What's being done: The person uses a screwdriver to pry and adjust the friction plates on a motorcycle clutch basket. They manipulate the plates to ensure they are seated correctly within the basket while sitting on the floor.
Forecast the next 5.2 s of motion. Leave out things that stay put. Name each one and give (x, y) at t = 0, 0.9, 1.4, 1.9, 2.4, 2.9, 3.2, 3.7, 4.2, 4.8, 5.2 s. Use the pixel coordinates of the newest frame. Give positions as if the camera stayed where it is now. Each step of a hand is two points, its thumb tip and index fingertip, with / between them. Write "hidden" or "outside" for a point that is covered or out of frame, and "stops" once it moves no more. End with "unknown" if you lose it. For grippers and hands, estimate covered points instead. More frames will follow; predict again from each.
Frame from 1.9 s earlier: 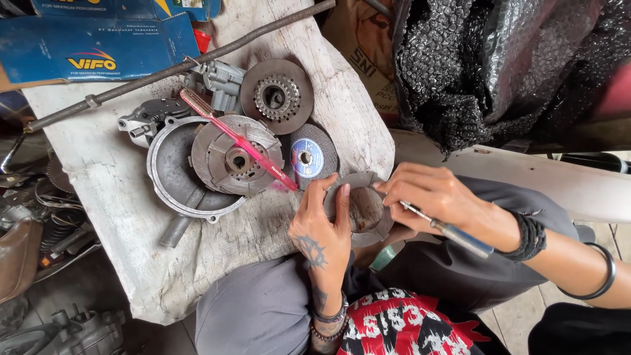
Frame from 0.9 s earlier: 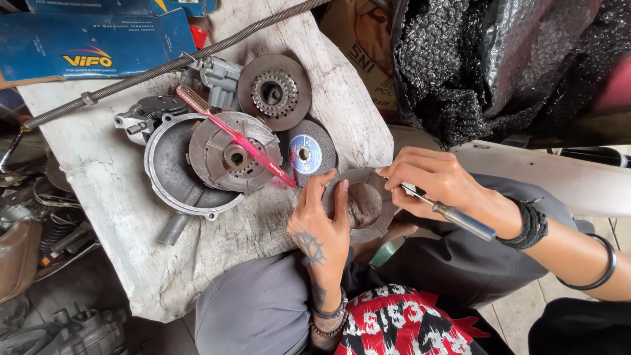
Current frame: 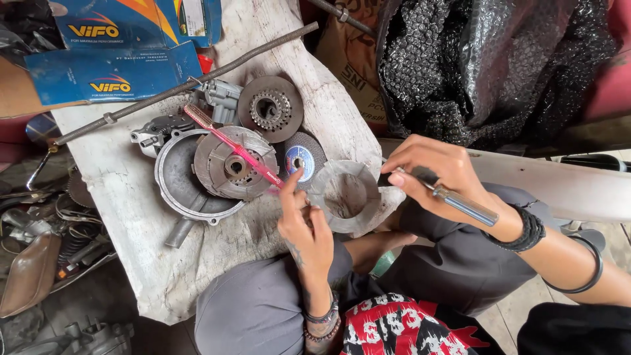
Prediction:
screwdriver with dark blue handle: (439, 192) (413, 208) (412, 193) (399, 192) (421, 181) (409, 187) (414, 186) (411, 195) (411, 194) (412, 192) (415, 186)
left hand: (311, 206)/(303, 170) (328, 183)/(325, 169) stops
right hand: (392, 172)/(385, 172) (376, 189)/(359, 190) (377, 180)/(368, 177) (384, 196)/(361, 186) (390, 175)/(380, 165) (385, 178)/(379, 183) (388, 175)/(371, 173) (380, 189)/(367, 191) (381, 186)/(368, 190) (385, 185)/(371, 188) (388, 179)/(372, 182)

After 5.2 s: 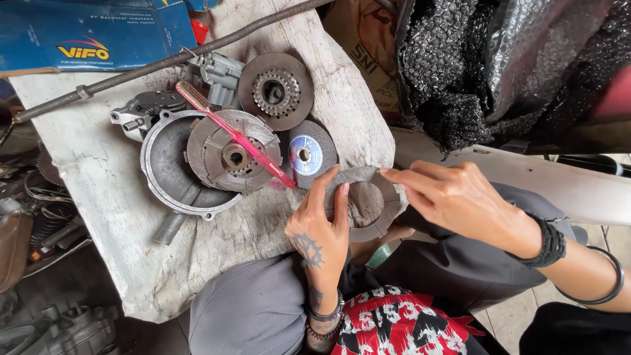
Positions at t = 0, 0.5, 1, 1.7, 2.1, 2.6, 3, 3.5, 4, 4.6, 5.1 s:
left hand: (346, 183)/(340, 169) (345, 183)/(340, 169) (346, 183)/(341, 168) (346, 183)/(341, 168) (345, 183)/(340, 167) (344, 183)/(339, 167) (344, 182)/(339, 166) (343, 180)/(338, 164) (341, 180)/(337, 166) (340, 183)/(329, 162) (348, 190)/(338, 169)
right hand: (410, 178)/(391, 180) (409, 179)/(392, 184) (412, 178)/(393, 181) (410, 181)/(391, 181) (410, 186)/(389, 188) (405, 188)/(386, 191) (410, 178)/(387, 179) (411, 172)/(386, 172) (409, 177)/(385, 175) (415, 190)/(387, 166) (432, 189)/(397, 155)

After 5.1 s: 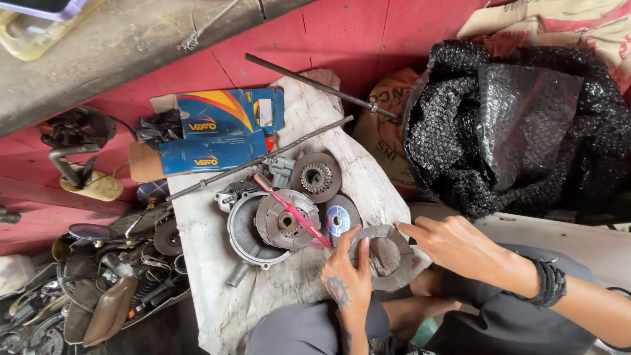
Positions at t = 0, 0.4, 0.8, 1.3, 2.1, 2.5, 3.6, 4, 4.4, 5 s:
screwdriver with dark blue handle: (444, 241) (441, 247) (437, 249) stops
right hand: (432, 243)/(400, 218) (421, 246)/(399, 234) (418, 252)/(395, 238) (416, 247)/(395, 238) (416, 243)/(395, 229) (413, 242)/(397, 244) (411, 245)/(398, 247) (413, 238)/(397, 241) stops

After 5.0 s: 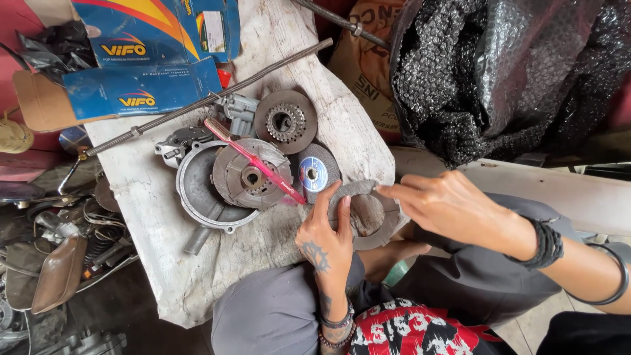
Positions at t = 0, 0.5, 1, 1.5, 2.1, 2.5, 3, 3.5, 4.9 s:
grey ring-shaped clutch friction plate: (364, 215) (363, 216) (364, 215) (372, 209) (340, 169) (348, 171) (340, 186) (341, 197) (344, 197)
screwdriver with dark blue handle: (432, 201) (433, 187) (433, 183) (442, 183) (415, 140) (413, 149) (422, 162) (407, 175) (411, 178)
left hand: (346, 194)/(340, 181) (345, 195)/(341, 183) (347, 198)/(340, 183) (359, 190)/(355, 171) (346, 147)/(350, 138) (325, 166)/(309, 160) (320, 172)/(317, 168) (327, 182)/(321, 176) (334, 177)/(319, 177)
right hand: (409, 194)/(389, 195) (403, 179)/(383, 173) (405, 170)/(387, 170) (416, 173)/(402, 170) (371, 151)/(371, 130) (371, 157)/(390, 160) (393, 147)/(392, 148) (380, 175)/(380, 175) (379, 167)/(384, 181)

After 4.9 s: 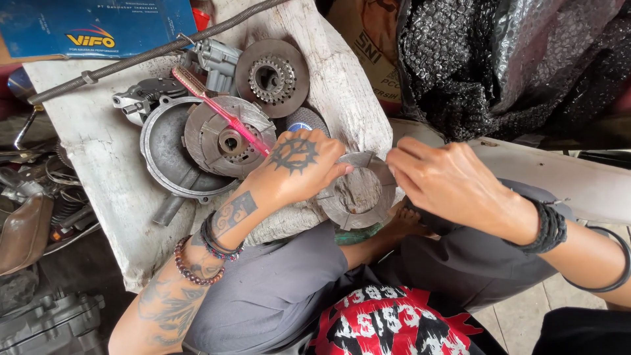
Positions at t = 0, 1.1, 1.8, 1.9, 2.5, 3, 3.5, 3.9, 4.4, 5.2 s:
grey ring-shaped clutch friction plate: (356, 190) (357, 190) (355, 190) (356, 190) (356, 189) (355, 189) (357, 188) (359, 180) (362, 177) (361, 190)
screwdriver with dark blue handle: (439, 176) (441, 173) (441, 173) (442, 173) (440, 169) (441, 168) (440, 161) (438, 148) (565, 170) (494, 181)
left hand: (347, 167)/(328, 164) (348, 167)/(327, 166) (348, 166)/(332, 159) (348, 166)/(333, 157) (347, 166)/(333, 158) (347, 166)/(334, 156) (349, 163)/(332, 154) (342, 165)/(330, 157) (342, 173)/(334, 152) (344, 180)/(327, 181)
right hand: (402, 160)/(406, 176) (398, 161)/(408, 175) (398, 162)/(407, 177) (398, 162)/(406, 176) (402, 158)/(410, 170) (401, 156)/(407, 169) (393, 148)/(393, 149) (383, 151)/(386, 139) (540, 146)/(526, 152) (477, 165)/(478, 193)

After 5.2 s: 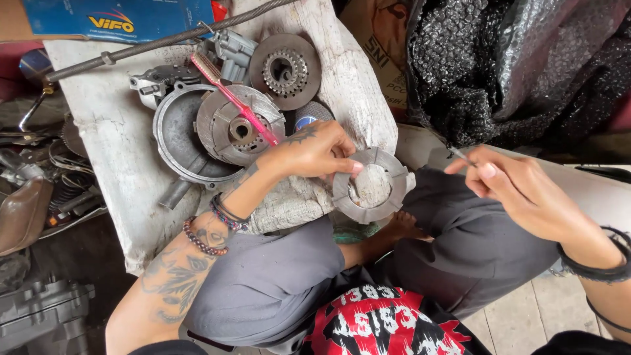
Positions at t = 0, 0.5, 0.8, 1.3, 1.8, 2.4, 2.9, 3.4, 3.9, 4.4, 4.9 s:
screwdriver with dark blue handle: (498, 181) (440, 168) (442, 166) (441, 164) (442, 158) (444, 161) (445, 163) (446, 165) stops
left hand: (353, 174)/(337, 175) (351, 163)/(341, 179) (350, 165)/(340, 181) (352, 164)/(340, 179) stops
right hand: (482, 165)/(482, 193) (406, 158)/(403, 163) (406, 161)/(407, 168) (409, 157)/(412, 168) (412, 151)/(418, 162) (407, 152)/(416, 165) (408, 158)/(411, 170) (410, 158)/(414, 174) stops

